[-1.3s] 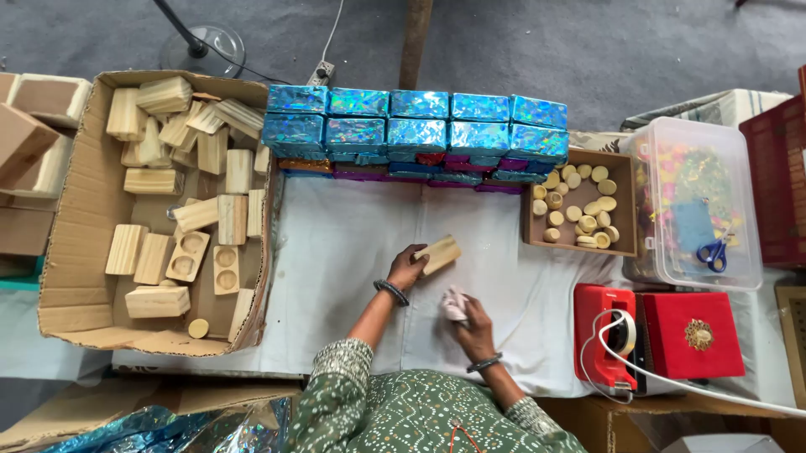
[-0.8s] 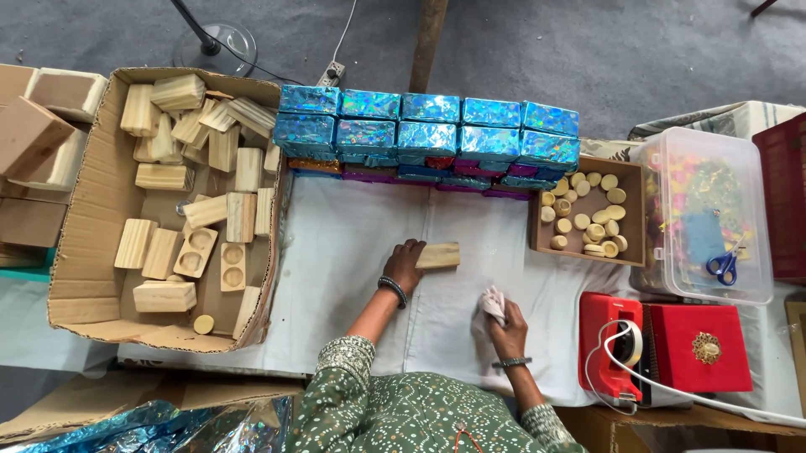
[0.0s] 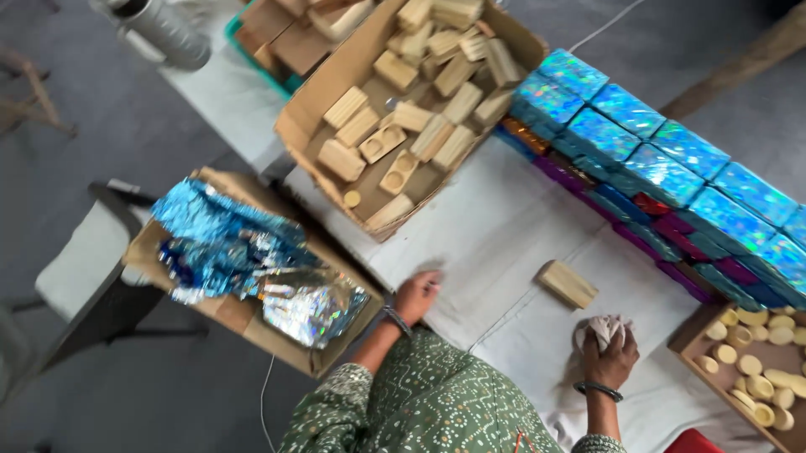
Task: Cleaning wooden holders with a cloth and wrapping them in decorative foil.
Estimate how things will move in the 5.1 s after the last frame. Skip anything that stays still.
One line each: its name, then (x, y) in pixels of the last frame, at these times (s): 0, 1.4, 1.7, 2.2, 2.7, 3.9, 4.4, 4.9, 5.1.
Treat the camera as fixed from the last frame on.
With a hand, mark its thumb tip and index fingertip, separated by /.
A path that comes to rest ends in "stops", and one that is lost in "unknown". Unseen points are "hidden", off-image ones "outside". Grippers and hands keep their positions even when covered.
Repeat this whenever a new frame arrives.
blue and silver foil sheet: (312, 311) (318, 293) (309, 295) (308, 300) (304, 305) (375, 272) (469, 293) (477, 291) (497, 291)
crinkled silver holographic foil sheet: hidden hidden hidden hidden hidden (349, 323) (310, 316) (307, 304) (307, 304)
left hand: (438, 286)/(440, 272) (316, 301)/(312, 312) (323, 298)/(321, 309) (312, 313)/(312, 312) (329, 309)/(284, 309) (310, 325)/(306, 330) (327, 331)/(298, 309) (372, 292)/(367, 292) (441, 271)/(435, 259)
right hand: (588, 332)/(614, 323) (530, 296)/(551, 281) (360, 328)/(349, 304) (339, 305)/(348, 299) (347, 307)/(351, 306) (452, 256)/(454, 258) (560, 314)/(564, 317) (562, 339)/(566, 332) (569, 339)/(573, 337)

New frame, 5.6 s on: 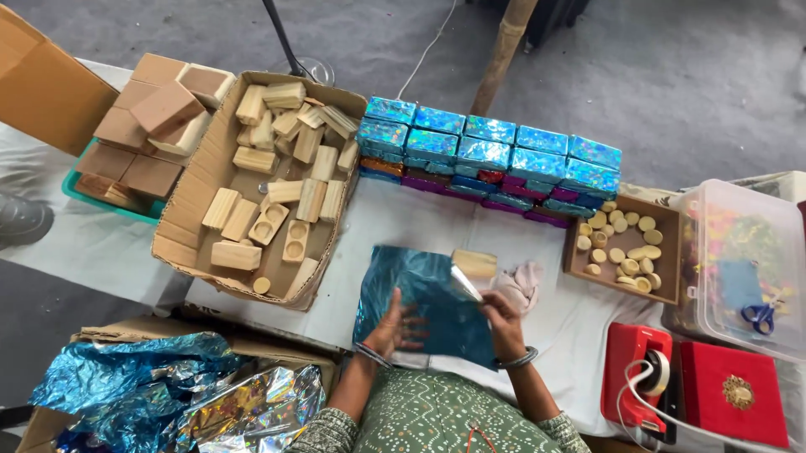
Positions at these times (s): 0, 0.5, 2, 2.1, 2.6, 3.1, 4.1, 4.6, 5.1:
pale pink cloth: (518, 286) (518, 286) (484, 278) (438, 301) (517, 308) (492, 318) (495, 271) (433, 260) (440, 296)
blue and silver foil sheet: (428, 306) (403, 286) (426, 273) (426, 271) (431, 279) (440, 281) (472, 295) stops
left hand: (396, 291)/(417, 307) (396, 292)/(391, 278) (399, 282)/(397, 276) (401, 282)/(393, 265) (427, 340)/(424, 326) (398, 306)/(385, 284) (427, 347)/(432, 317) (425, 346)/(432, 317) (424, 346)/(411, 310)
right hand: (483, 307)/(479, 298) (458, 351)/(445, 345) (485, 293)/(484, 280) (449, 310)/(440, 285) (514, 322)/(519, 305) (487, 321)/(500, 314) (489, 283)/(491, 265) (433, 275)/(430, 254) (431, 325)/(424, 304)

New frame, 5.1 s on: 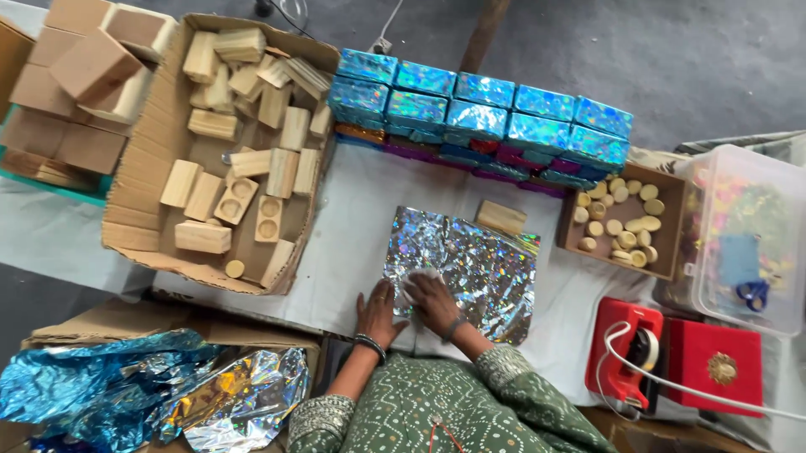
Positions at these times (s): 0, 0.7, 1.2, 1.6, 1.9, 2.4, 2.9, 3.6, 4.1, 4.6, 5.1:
pale pink cloth: (422, 277) (450, 285) (446, 243) (510, 270) (501, 274) (512, 314) (449, 275) (403, 263) (484, 293) (476, 327) (496, 257)
blue and silver foil sheet: (462, 273) (457, 268) (443, 265) (453, 261) (452, 263) (464, 272) (463, 273) (468, 276) (465, 278) (463, 280) (460, 284)
left hand: (405, 324)/(392, 287) (405, 326)/(391, 286) (404, 327)/(389, 286) (395, 327)/(383, 293) (396, 325)/(382, 292) (406, 305)/(397, 284) (435, 345)/(443, 309) (436, 346)/(443, 312) (434, 344)/(442, 311) (431, 340)/(441, 308) (420, 341)/(426, 313)
right hand: (412, 305)/(405, 284) (442, 299)/(442, 274) (440, 255)/(450, 233) (505, 276)/(513, 257) (500, 286)/(499, 261) (512, 327)/(500, 308) (453, 286)/(462, 263) (409, 287)/(393, 270) (460, 313)/(461, 292) (472, 339)/(462, 318) (489, 262)/(494, 247)

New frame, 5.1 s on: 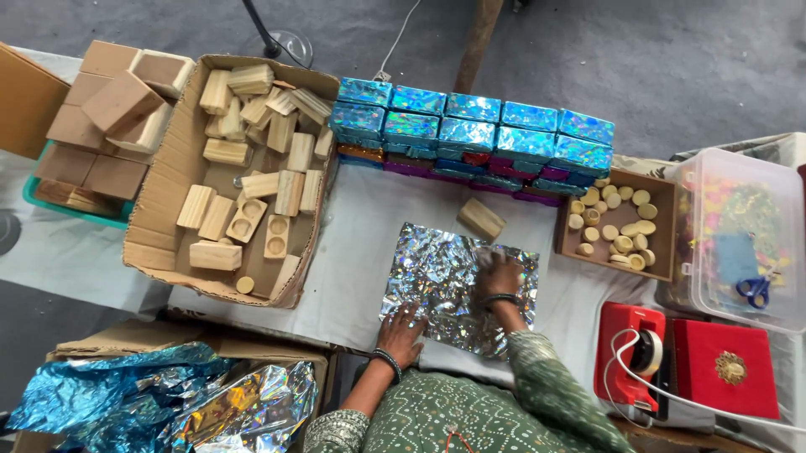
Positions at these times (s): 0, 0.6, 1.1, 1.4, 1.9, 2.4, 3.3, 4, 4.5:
wooden holder block: (480, 219) (480, 219) (480, 219) (478, 217) (473, 219) (456, 279) (467, 273) stops
pale pink cloth: (490, 258) (414, 319) (558, 305) (570, 308) stops
blue and silver foil sheet: (460, 289) (463, 290) (459, 288) (458, 289) (456, 286) (453, 288) (460, 284) (464, 274) (466, 262)
left hand: (421, 347)/(426, 319) (399, 290)/(399, 277) (418, 319)/(415, 282) (419, 318)/(414, 283) (417, 318)/(414, 283) (415, 320)/(411, 285) (401, 330)/(414, 298) (395, 306)/(402, 294) (404, 266)/(402, 264)
right hand: (487, 268)/(491, 253) (412, 339)/(399, 326) (551, 309)/(563, 295) (489, 239)/(501, 215) (486, 236)/(491, 204) (469, 296)/(465, 262) (513, 359)/(510, 321) (530, 321)/(530, 314) (537, 290)/(537, 286)

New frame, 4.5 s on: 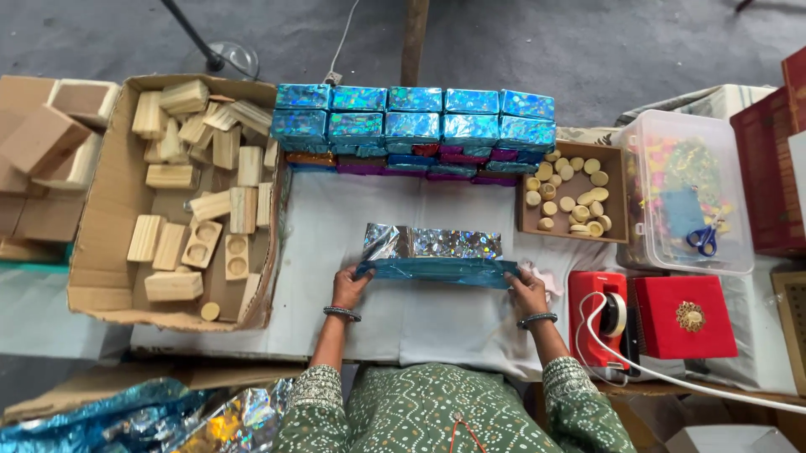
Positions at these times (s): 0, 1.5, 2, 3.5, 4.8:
left hand: (374, 271)/(372, 269) (368, 267)/(371, 252) (365, 275)/(362, 269) (361, 250)/(358, 253) (430, 258)/(431, 251)
right hand: (507, 273)/(507, 269) (495, 282)/(498, 269) (498, 291)/(499, 287) (496, 265)/(502, 278) (498, 267)/(505, 283)

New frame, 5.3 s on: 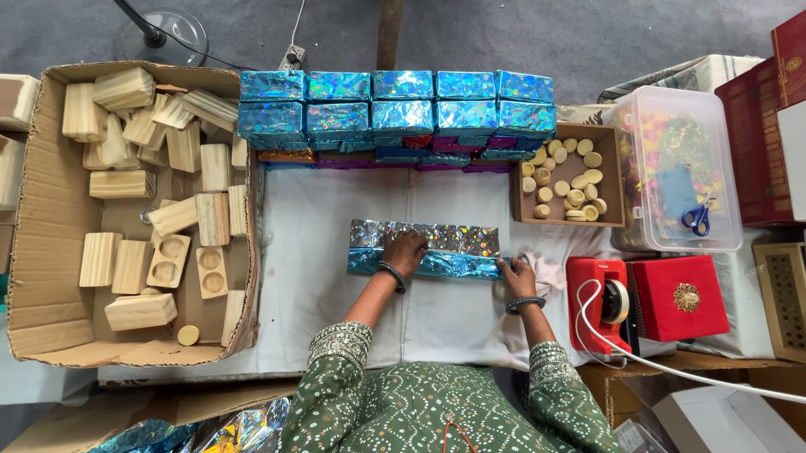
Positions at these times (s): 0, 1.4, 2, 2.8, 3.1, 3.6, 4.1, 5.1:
left hand: (424, 250)/(425, 244) (360, 239)/(350, 240) (444, 294)/(440, 255) (443, 293)/(437, 253) (448, 294)/(439, 255) (449, 293)/(440, 256) (446, 295)/(438, 255) (426, 271)/(426, 252)
right hand: (499, 258)/(503, 272) (444, 249)/(447, 244) (446, 251)/(448, 246) (466, 250)/(468, 240) (452, 229)/(449, 217) (446, 231)/(446, 224) (447, 250)/(446, 246) (445, 263)/(440, 249)

